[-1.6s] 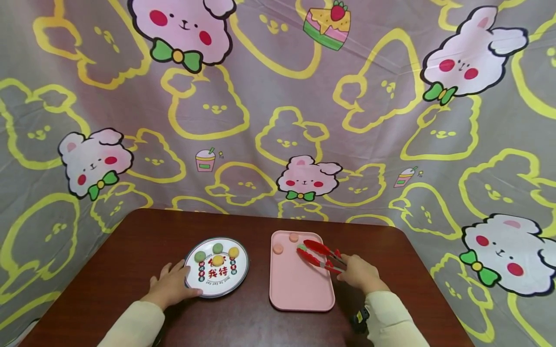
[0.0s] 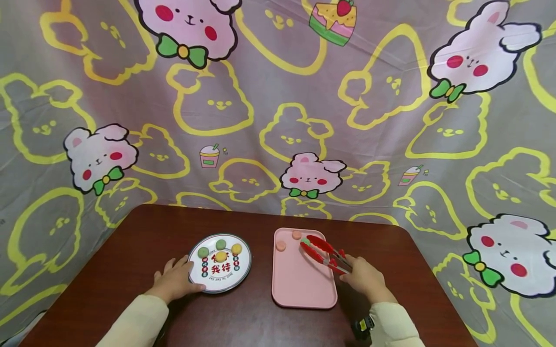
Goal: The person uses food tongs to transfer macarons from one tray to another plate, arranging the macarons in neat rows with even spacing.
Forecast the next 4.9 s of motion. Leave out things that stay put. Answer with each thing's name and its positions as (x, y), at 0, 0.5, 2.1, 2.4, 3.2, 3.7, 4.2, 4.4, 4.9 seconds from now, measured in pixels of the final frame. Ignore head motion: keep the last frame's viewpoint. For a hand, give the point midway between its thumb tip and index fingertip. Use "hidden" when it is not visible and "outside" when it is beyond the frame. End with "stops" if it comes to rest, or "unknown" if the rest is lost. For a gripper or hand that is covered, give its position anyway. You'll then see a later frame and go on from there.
red food tongs: (330, 254) (329, 253) (307, 254) (303, 257) (289, 260) (282, 261) (276, 262) (276, 262) (271, 263)
green macaron: (306, 241) (304, 238) (281, 238) (277, 240) (262, 244) (253, 246) (248, 248) (246, 249) (243, 253)
right hand: (342, 269) (342, 267) (322, 266) (318, 269) (304, 271) (296, 272) (291, 273) (289, 273) (286, 272)

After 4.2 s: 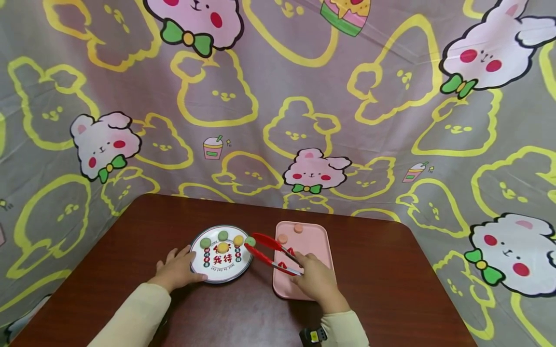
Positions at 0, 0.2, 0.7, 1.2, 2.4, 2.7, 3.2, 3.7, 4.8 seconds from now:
green macaron: (250, 241) (249, 242) (245, 246) (243, 245) (239, 249) stops
right hand: (292, 267) (291, 266) (287, 266) (284, 265) (281, 261) (280, 262) (281, 262) (282, 259) (281, 256)

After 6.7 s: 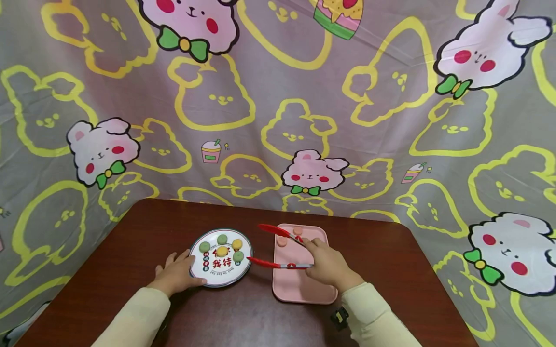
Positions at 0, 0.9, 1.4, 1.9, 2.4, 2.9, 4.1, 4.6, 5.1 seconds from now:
red food tongs: (290, 250) (307, 249) (313, 248) stops
right hand: (304, 256) (321, 256) (326, 253) stops

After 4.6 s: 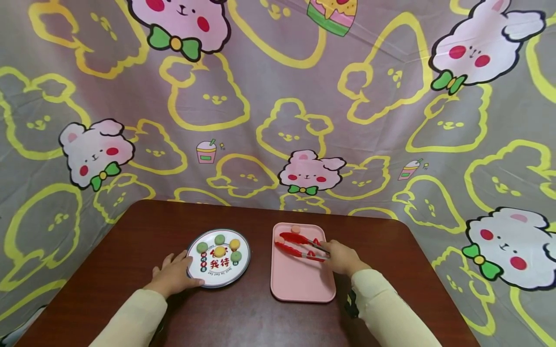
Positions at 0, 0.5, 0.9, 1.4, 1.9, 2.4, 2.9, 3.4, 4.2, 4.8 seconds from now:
red food tongs: (310, 248) (312, 248) (311, 247) (311, 245) (308, 245) (303, 245) (296, 243) (289, 242) (277, 243) (268, 247)
pink macaron: (279, 240) (282, 238) (281, 236) (279, 234) (276, 232) (271, 233) (264, 231) (256, 231) (242, 233) (234, 236)
right hand: (322, 254) (326, 254) (325, 252) (323, 252) (320, 250) (316, 251) (310, 249) (303, 249) (290, 250) (282, 253)

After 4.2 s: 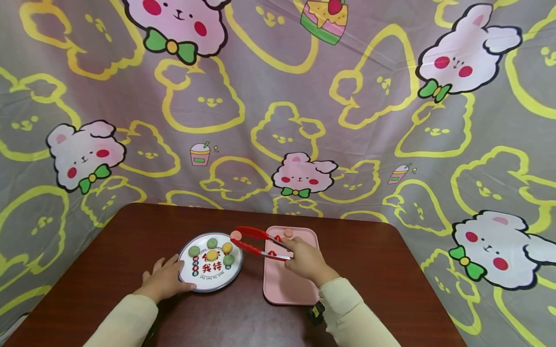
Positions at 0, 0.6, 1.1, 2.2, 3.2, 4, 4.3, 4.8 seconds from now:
red food tongs: (270, 246) (262, 249) (254, 252) (240, 258) (231, 262) (225, 264) stops
pink macaron: (235, 235) (227, 238) (220, 243) (203, 253) (196, 258) (191, 262) stops
right hand: (283, 252) (276, 255) (269, 257) (254, 261) (244, 265) (239, 267) stops

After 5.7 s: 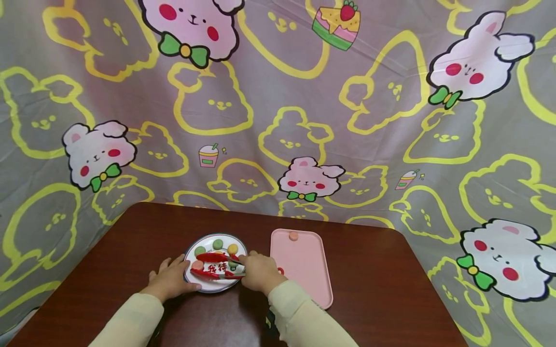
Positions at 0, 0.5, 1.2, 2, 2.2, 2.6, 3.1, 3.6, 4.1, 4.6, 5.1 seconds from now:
red food tongs: (228, 266) (228, 267) (232, 268) (245, 264) (248, 263) (253, 260) (260, 255) (273, 250) (286, 247) (296, 247) (304, 246)
right hand: (242, 270) (241, 271) (247, 270) (261, 266) (263, 265) (268, 262) (276, 258) (287, 255) (298, 251) (308, 252) (317, 250)

